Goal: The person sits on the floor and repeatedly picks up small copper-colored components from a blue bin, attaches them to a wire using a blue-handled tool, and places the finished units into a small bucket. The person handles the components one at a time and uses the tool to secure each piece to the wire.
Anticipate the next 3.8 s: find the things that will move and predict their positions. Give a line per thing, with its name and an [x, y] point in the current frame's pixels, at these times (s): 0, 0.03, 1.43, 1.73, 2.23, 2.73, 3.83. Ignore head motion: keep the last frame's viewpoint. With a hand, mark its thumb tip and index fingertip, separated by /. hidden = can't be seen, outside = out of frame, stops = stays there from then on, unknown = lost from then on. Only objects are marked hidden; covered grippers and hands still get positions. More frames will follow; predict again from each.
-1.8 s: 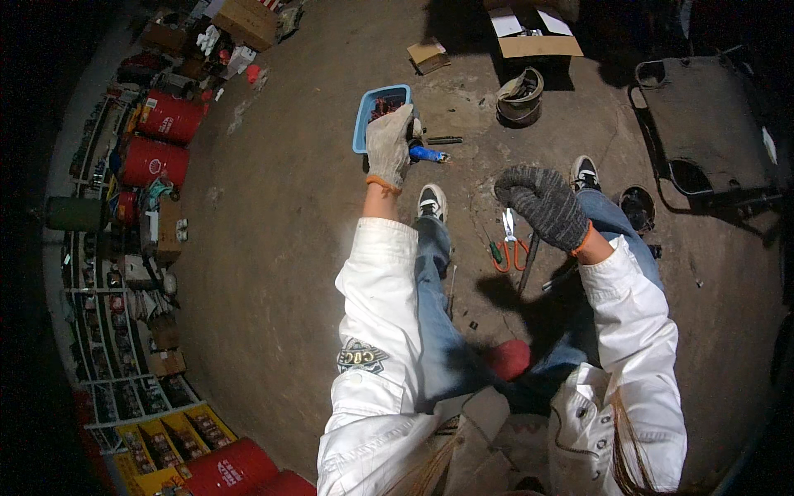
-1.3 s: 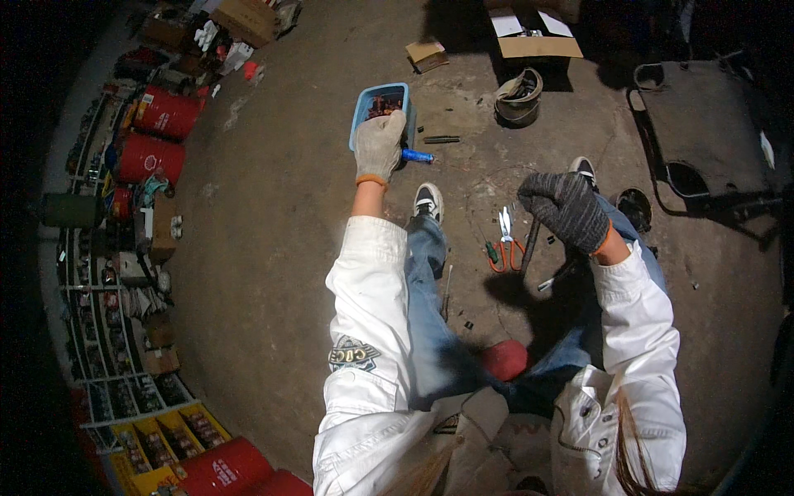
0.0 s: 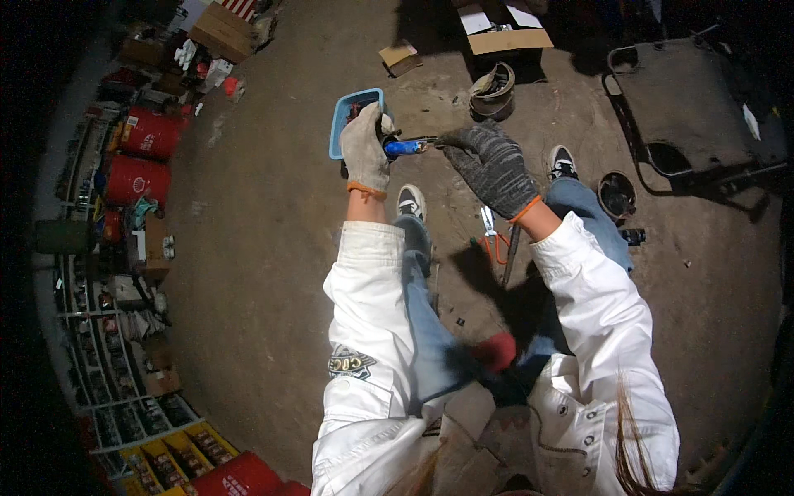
black coil assembly with blue cylindrical core: [396, 148] [395, 148] [420, 159] [413, 153] [394, 140] [410, 143] [414, 161]
left hand: [374, 103]/[385, 111] [373, 103]/[383, 109] [404, 113]/[395, 136] [383, 107]/[392, 131] [359, 105]/[374, 118] [379, 105]/[395, 125] [406, 121]/[414, 131]
right hand: [449, 155]/[446, 141] [449, 156]/[446, 141] [446, 162]/[451, 154] [450, 166]/[443, 167] [430, 180]/[419, 174] [434, 160]/[435, 147] [438, 179]/[431, 169]

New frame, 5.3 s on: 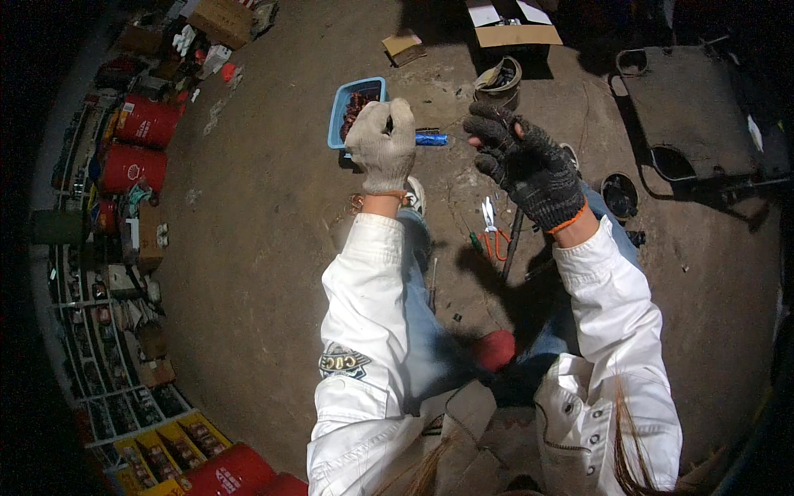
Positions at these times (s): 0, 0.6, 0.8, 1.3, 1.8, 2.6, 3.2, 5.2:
black coil assembly with blue cylindrical core: [424, 139] [410, 140] [407, 139] [415, 138] [402, 135] [431, 132] [406, 130] [384, 124]
left hand: [398, 104]/[396, 124] [382, 101]/[383, 124] [379, 100]/[381, 123] [388, 98]/[388, 124] [375, 92]/[378, 122] [398, 97]/[399, 124] [371, 93]/[388, 111] [371, 91]/[377, 107]
right hand: [515, 126]/[484, 109] [461, 202]/[446, 183] [451, 193]/[443, 169] [461, 159]/[454, 151] [459, 206]/[452, 191] [437, 173]/[439, 164] [492, 120]/[483, 118] [440, 191]/[431, 174]

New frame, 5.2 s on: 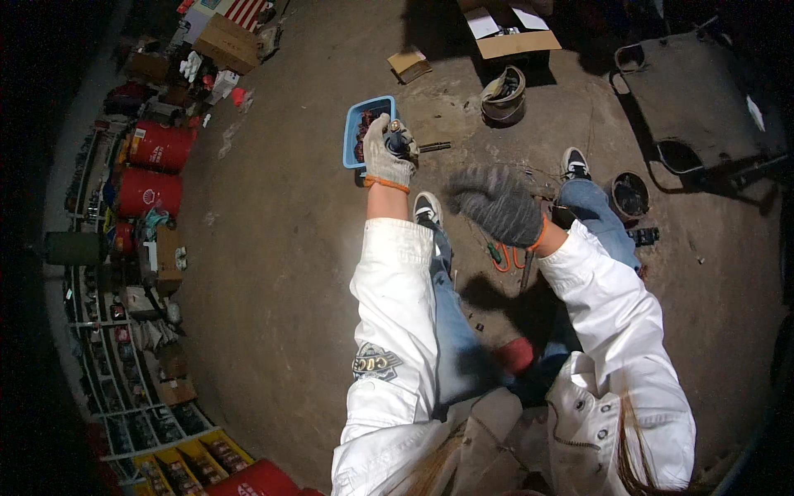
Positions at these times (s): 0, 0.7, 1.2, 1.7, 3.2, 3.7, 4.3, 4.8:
black coil assembly with blue cylindrical core: [397, 143] [365, 160] [404, 164] [431, 152] [417, 157] [415, 162] [449, 171] [462, 171]
left hand: [382, 111]/[389, 126] [326, 126]/[358, 146] [358, 114]/[395, 140] [413, 104]/[424, 118] [392, 129]/[407, 139] [396, 121]/[412, 147] [399, 132]/[430, 148] [430, 130]/[450, 148]
right hand: [455, 204]/[446, 188] [445, 235]/[433, 221] [438, 209]/[423, 192] [450, 179]/[440, 167] [465, 178]/[448, 183] [461, 184]/[444, 186] [466, 170]/[464, 152] [465, 173]/[466, 156]

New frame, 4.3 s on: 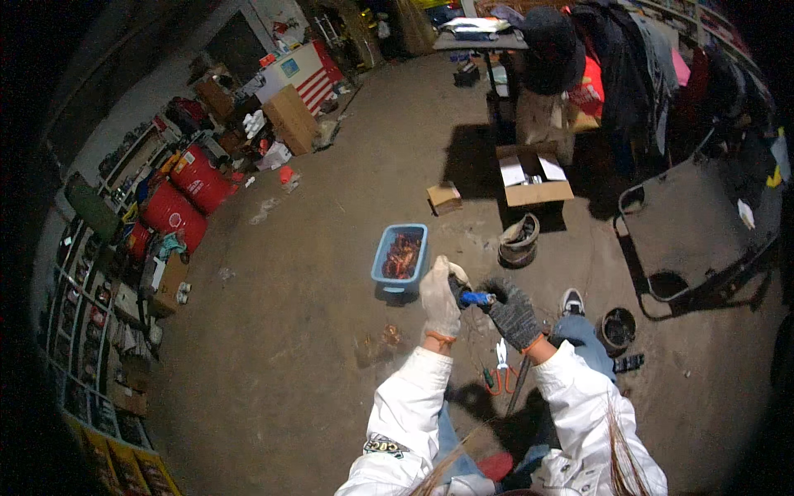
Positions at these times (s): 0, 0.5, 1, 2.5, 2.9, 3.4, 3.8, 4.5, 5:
black coil assembly with blue cylindrical core: [468, 298] [477, 299] [471, 278] [413, 281] [417, 270] [417, 273] [430, 273] [441, 277] [442, 279]
green-handled screwdriver: [485, 370] [485, 370] [485, 370] hidden hidden [472, 278] [467, 265] [462, 281] [452, 284]
left hand: [437, 260]/[458, 277] [460, 263]/[471, 280] [459, 257]/[455, 261] [395, 263]/[403, 261] [401, 254]/[404, 254] [401, 253]/[406, 250] [388, 247]/[421, 243] [402, 241]/[431, 249] [412, 260]/[424, 257]
right hand: [481, 299]/[481, 284] [479, 302]/[482, 289] [517, 267]/[526, 255] [487, 379]/[494, 378] [474, 351]/[478, 347] [486, 287]/[477, 278] [495, 287]/[484, 268] [487, 297]/[475, 281] [479, 309]/[463, 288]

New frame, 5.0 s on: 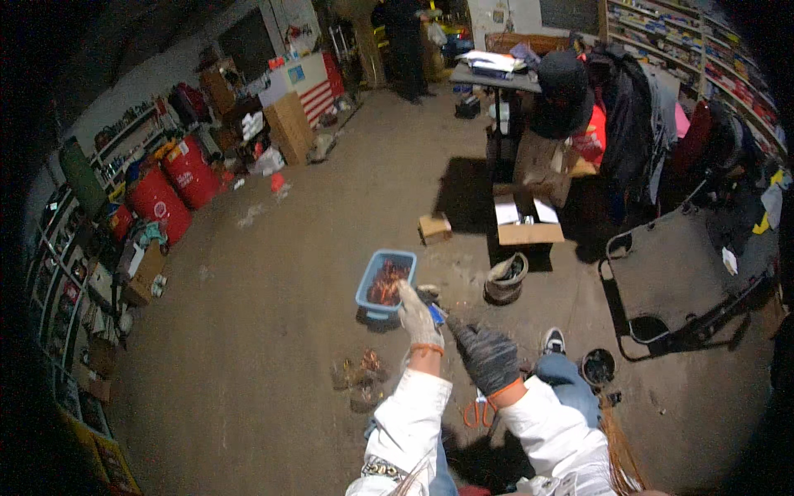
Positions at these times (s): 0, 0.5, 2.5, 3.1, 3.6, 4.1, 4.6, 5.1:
black coil assembly with blue cylindrical core: [433, 311] [419, 306] [432, 300] [432, 303] [426, 308] [423, 307] [428, 303] [474, 300]
green-handled screwdriver: [447, 317] [447, 320] [477, 296] [466, 316] [457, 319] [442, 319] [487, 316] [517, 300]
left hand: [406, 290]/[416, 287] [384, 277]/[406, 279] [424, 285]/[414, 275] [415, 276]/[438, 283] [396, 280]/[428, 296] [384, 284]/[417, 291] [398, 277]/[420, 281] [441, 281]/[465, 270]
right hand: [471, 344]/[457, 323] [456, 337]/[457, 319] [484, 319]/[477, 302] [486, 336]/[479, 316] [478, 339]/[469, 320] [464, 347]/[454, 326] [469, 335]/[476, 306] [498, 312]/[505, 307]

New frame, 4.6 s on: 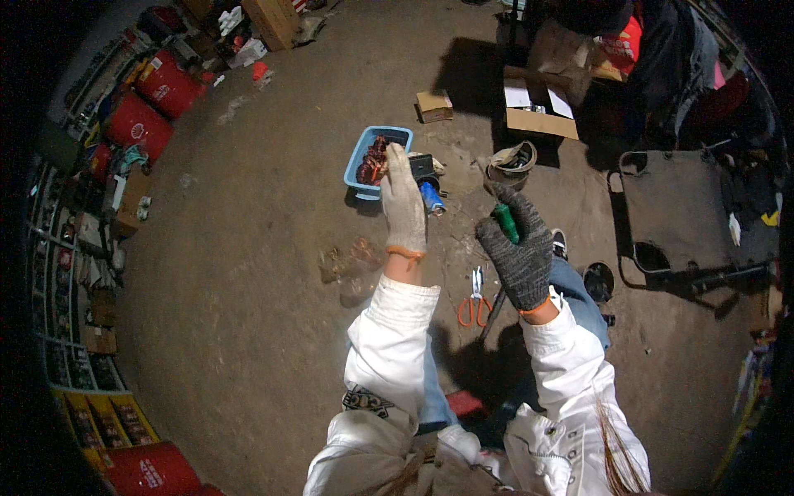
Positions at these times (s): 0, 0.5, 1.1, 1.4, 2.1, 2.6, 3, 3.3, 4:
black coil assembly with blue cylindrical core: [427, 185] [486, 185] [433, 190] [437, 194] [432, 184] [428, 187] [447, 188] [442, 185] [429, 176]
green-handled screwdriver: [500, 207] [538, 193] [483, 217] [481, 212] [466, 201] [472, 206] [478, 198] [480, 203] [494, 210]
left hand: [391, 151]/[418, 157] [446, 157]/[476, 147] [394, 159]/[448, 161] [396, 159]/[448, 162] [393, 160]/[442, 159] [390, 157]/[441, 161] [403, 156]/[458, 166] [387, 160]/[434, 157] [379, 156]/[422, 155]
right hand: [477, 228]/[487, 193] [514, 204]/[523, 200] [500, 230]/[497, 214] [501, 229]/[496, 212] [479, 230]/[477, 204] [489, 227]/[486, 206] [491, 224]/[489, 202] [486, 223]/[487, 201] [504, 226]/[505, 210]

